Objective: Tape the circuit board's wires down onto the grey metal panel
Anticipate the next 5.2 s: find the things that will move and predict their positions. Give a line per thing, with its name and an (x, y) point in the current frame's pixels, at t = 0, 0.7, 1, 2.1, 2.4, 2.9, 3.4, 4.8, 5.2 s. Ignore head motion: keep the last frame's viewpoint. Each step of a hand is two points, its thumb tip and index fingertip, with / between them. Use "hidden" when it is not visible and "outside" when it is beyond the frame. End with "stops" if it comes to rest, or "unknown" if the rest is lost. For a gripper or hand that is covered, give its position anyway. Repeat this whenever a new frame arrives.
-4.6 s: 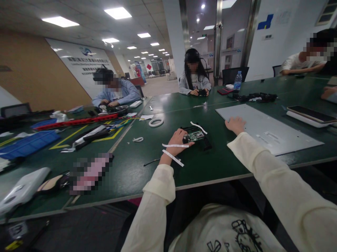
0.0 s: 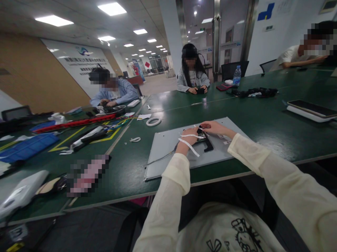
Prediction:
white tape strip: (190, 136) (191, 134) (190, 134) (188, 134) (188, 134) (188, 133) (205, 136) (208, 143) (207, 145)
white tape strip: (190, 147) (190, 144) (189, 144) (188, 145) (188, 148) (189, 147) (170, 147) (185, 169) (186, 169)
left hand: (196, 133)/(199, 129) (198, 134)/(198, 132) (198, 133)/(198, 132) (197, 132)/(198, 128) (195, 125)/(196, 120) (194, 124)/(196, 121) (199, 124)/(203, 139) (196, 148)/(194, 152) (195, 150)/(194, 152)
right hand: (204, 130)/(199, 127) (210, 132)/(207, 135) (209, 133)/(207, 135) (209, 129)/(208, 131) (197, 128)/(200, 137) (201, 129)/(206, 136) (213, 131)/(218, 138) (221, 136)/(225, 140) (197, 157)/(201, 163)

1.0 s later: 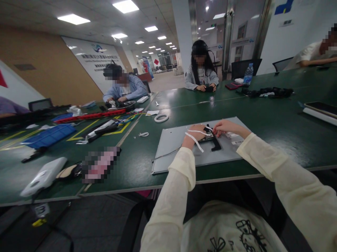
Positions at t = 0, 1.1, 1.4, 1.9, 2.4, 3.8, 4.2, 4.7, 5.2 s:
white tape strip: (197, 131) (195, 131) (195, 131) (197, 129) (213, 133) (216, 141) stops
white tape strip: (195, 141) (194, 142) (195, 145) (195, 144) (177, 142) (190, 165) (191, 165) (192, 166) (181, 107)
left hand: (205, 131)/(205, 130) (204, 130)/(205, 125) (203, 122)/(204, 117) (202, 121)/(203, 118) (208, 121)/(211, 136) (202, 145)/(200, 149) (202, 147)/(200, 149) stops
right hand: (216, 131)/(214, 133) (217, 127)/(215, 129) (205, 125)/(207, 134) (209, 126)/(214, 133) (221, 129)/(225, 136) (229, 135)/(233, 139) (203, 154)/(207, 160) (196, 177)/(203, 182) (189, 119)/(192, 126)

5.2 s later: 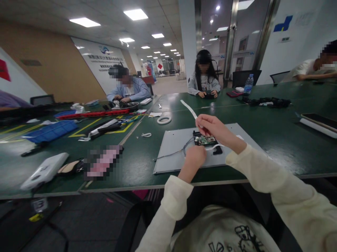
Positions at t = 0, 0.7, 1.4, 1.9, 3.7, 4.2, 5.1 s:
grey metal panel: (209, 148) (209, 148) (209, 148) (209, 148) (209, 148) (209, 147) (238, 129)
white tape strip: (190, 109) (182, 139) (185, 148) (184, 147) (235, 113) stops
left hand: (204, 151)/(202, 153) (186, 156)/(181, 147) (182, 155)/(182, 142) (183, 155)/(185, 143) (187, 151)/(185, 144) (185, 151)/(181, 142) (189, 151)/(183, 142)
right hand: (196, 121)/(198, 128) (185, 143)/(187, 147) (187, 151)/(189, 153) (187, 151)/(190, 155) unknown

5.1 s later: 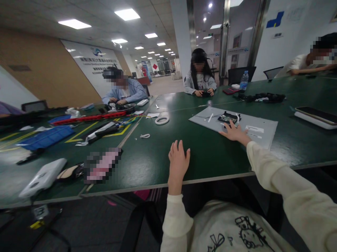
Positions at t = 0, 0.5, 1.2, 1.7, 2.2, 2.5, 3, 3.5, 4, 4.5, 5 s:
green circuit board with black bracket and wires: (229, 119) (229, 119) (229, 119) (229, 119) (229, 119) (229, 119) (229, 119) (229, 119) (229, 119) (246, 110) (243, 112)
grey metal panel: (235, 125) (244, 122) (255, 122) stops
white tape strip: (238, 116) (238, 116) (238, 116) (238, 116) (258, 114) (260, 114) (259, 114) (258, 113) (257, 115) hidden hidden
right hand: (219, 131)/(225, 124) (222, 123)/(230, 118) (229, 120)/(238, 115) (241, 119)/(249, 112) (259, 113)/(258, 110) (264, 113)/(262, 114) (261, 111)/(261, 112) (260, 111)/(261, 112) (256, 112)/(257, 113) (253, 110)/(253, 110) (244, 112)/(245, 110)

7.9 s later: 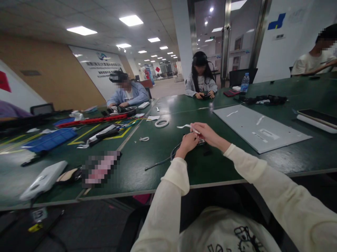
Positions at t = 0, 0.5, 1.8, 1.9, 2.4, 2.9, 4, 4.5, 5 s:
white tape strip: (260, 120) (260, 120) (259, 118) (260, 118) (194, 126) (179, 147) (180, 146) (180, 148) (181, 150)
white tape strip: (187, 126) (186, 143) (189, 143) (189, 143) (188, 144) (185, 143) (188, 147) stops
white tape strip: (232, 113) (232, 113) (232, 113) (232, 113) (232, 113) (232, 113) hidden (207, 101) (196, 126)
right hand: (192, 127)/(193, 133) (186, 144)/(197, 150) (262, 111)/(259, 116) (265, 112)/(259, 112) (199, 124)/(195, 123) (189, 152)/(183, 146) unknown

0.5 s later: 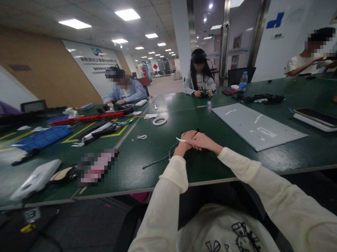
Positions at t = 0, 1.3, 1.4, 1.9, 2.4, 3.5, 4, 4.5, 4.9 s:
white tape strip: (258, 118) (258, 116) (258, 116) (193, 123) (178, 145) (182, 150) stops
white tape strip: (231, 111) (231, 111) (231, 111) (231, 111) (231, 111) hidden (209, 100) (196, 124) (184, 147)
right hand: (184, 142)/(195, 148) (260, 110)/(256, 114) (262, 111)/(256, 111) (198, 122)/(193, 121) (188, 150)/(181, 144) unknown

